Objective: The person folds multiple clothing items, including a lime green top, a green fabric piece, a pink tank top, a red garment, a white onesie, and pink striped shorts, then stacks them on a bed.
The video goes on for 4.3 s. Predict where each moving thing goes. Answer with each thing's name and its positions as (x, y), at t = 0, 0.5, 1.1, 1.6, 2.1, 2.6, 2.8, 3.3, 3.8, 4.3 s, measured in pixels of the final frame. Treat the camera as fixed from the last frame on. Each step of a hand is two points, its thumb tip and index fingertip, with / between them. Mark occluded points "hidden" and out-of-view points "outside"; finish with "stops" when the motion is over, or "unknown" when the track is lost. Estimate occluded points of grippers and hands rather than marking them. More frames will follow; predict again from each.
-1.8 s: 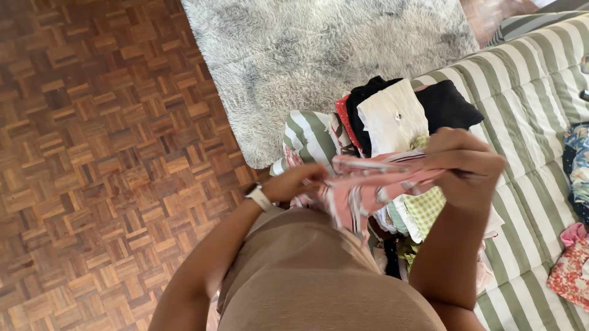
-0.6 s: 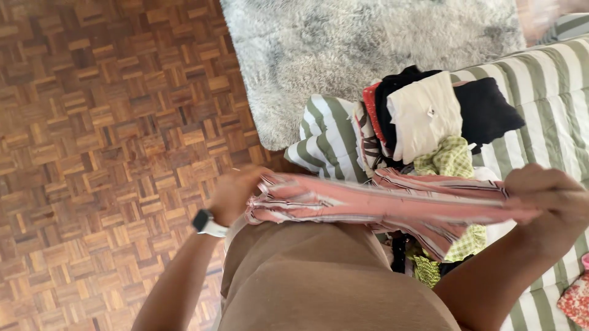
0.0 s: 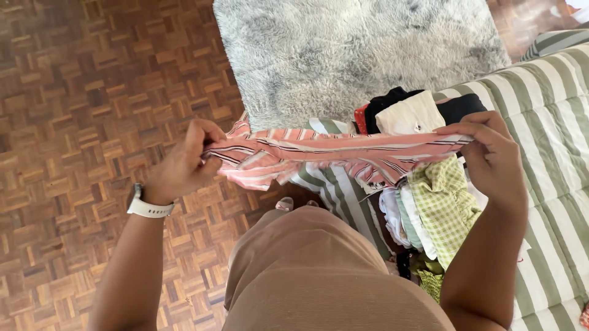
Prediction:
pink striped shorts: (331, 153) (317, 151) (309, 142) (314, 131) (332, 109) (316, 159) (319, 158) (342, 135) (354, 139) (358, 140)
left hand: (220, 155)/(218, 135) (208, 139)/(210, 133) (196, 116)/(188, 110) (225, 86)/(236, 85) (326, 129)/(331, 122) (320, 157)/(335, 115) (297, 138)/(309, 118) (279, 125)/(294, 121) (333, 166)/(342, 157) (329, 158)/(322, 153)
right hand: (469, 147)/(446, 130) (454, 129)/(436, 114) (436, 121)/(427, 120) (416, 91)/(414, 95) (345, 124)/(323, 122) (347, 136)/(345, 117) (364, 135)/(350, 117) (385, 121)/(379, 107) (391, 99)/(382, 99) (378, 99)/(373, 89)

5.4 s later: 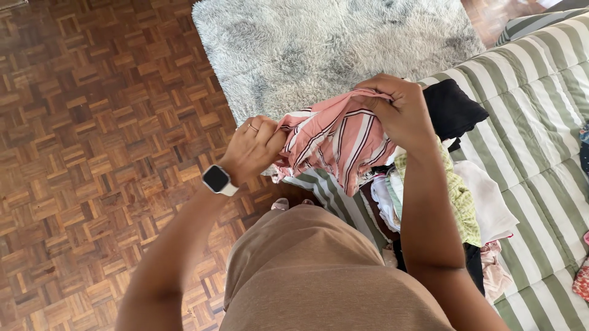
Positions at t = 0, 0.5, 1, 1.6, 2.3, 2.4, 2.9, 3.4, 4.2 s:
pink striped shorts: (333, 140) (338, 139) (324, 148) (289, 202) (310, 226) (317, 230) (325, 228) (295, 204) (263, 169)
left hand: (277, 142)/(281, 131) (302, 155)/(288, 115) (237, 131)/(251, 125) (234, 242)/(238, 190) (287, 186)/(315, 180) (325, 188)/(343, 188) (312, 223)/(332, 214) (280, 191)/(303, 193) (249, 131)/(284, 124)
right hand: (359, 98)/(354, 89) (359, 92)/(356, 87) (383, 115)/(366, 104) (345, 233)/(337, 228) (356, 293)/(333, 286) (356, 295)/(334, 288) (370, 270)/(348, 267) (310, 233)/(305, 195) (257, 175)/(269, 166)

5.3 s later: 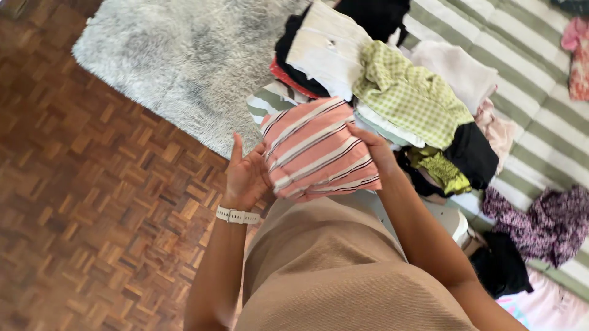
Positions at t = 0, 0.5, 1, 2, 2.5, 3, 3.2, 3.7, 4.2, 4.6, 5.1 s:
pink striped shorts: (318, 149) (392, 137) (421, 111) (456, 75) stops
purple floral garment: (545, 223) (545, 223) (545, 223) (559, 188) (575, 158) outside outside (558, 166) (530, 176) (536, 174) (536, 174)
white clothing tag: hidden hidden hidden (455, 157) (455, 157) (455, 157) (455, 157) (455, 157) (455, 157) (459, 153) (485, 151)
left hand: (235, 134)/(281, 133) (362, 112)/(376, 117) (404, 91)/(389, 78) (430, 114)/(437, 90) (452, 95)/(455, 70) (504, 135)/(528, 124) (472, 158)/(501, 140) (444, 161)/(477, 145) (449, 165)/(484, 143) (444, 161)/(488, 143) unknown
right hand: (351, 127)/(328, 133) (437, 133)/(406, 123) (447, 114)/(439, 109) (494, 192)/(500, 197) (465, 191)/(461, 194) (458, 168)/(442, 166) (452, 164)/(442, 164) (517, 184)/(520, 189) (475, 190)/(496, 192) (460, 159)/(443, 168) (478, 160)/(473, 163)

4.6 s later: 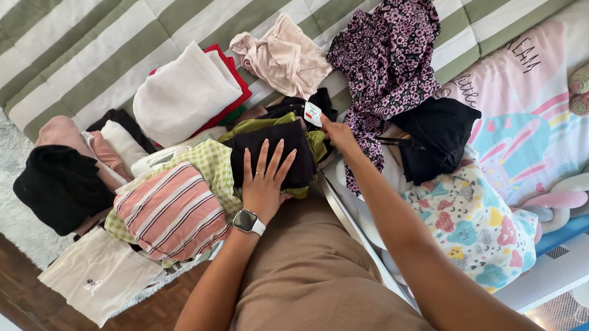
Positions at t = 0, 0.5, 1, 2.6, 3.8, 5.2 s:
purple floral garment: (387, 66) (387, 66) (387, 66) (251, 212) outside outside
white clothing tag: (313, 114) (320, 107) (320, 104) hidden hidden hidden
right hand: (321, 117)/(322, 133) (327, 118)/(329, 121) (328, 115)/(329, 118) outside/(287, 330) outside outside

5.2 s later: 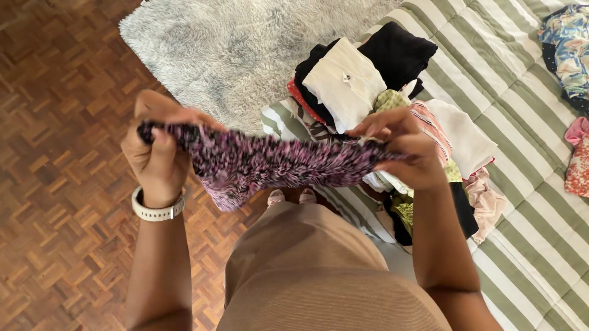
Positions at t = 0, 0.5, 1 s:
purple floral garment: (271, 164) (280, 130) (281, 121)
left hand: (171, 133)/(198, 121) (241, 96)/(217, 79) (282, 131)/(269, 91)
right hand: (368, 160)/(375, 151) (312, 102)/(333, 100) (296, 120)/(279, 69)

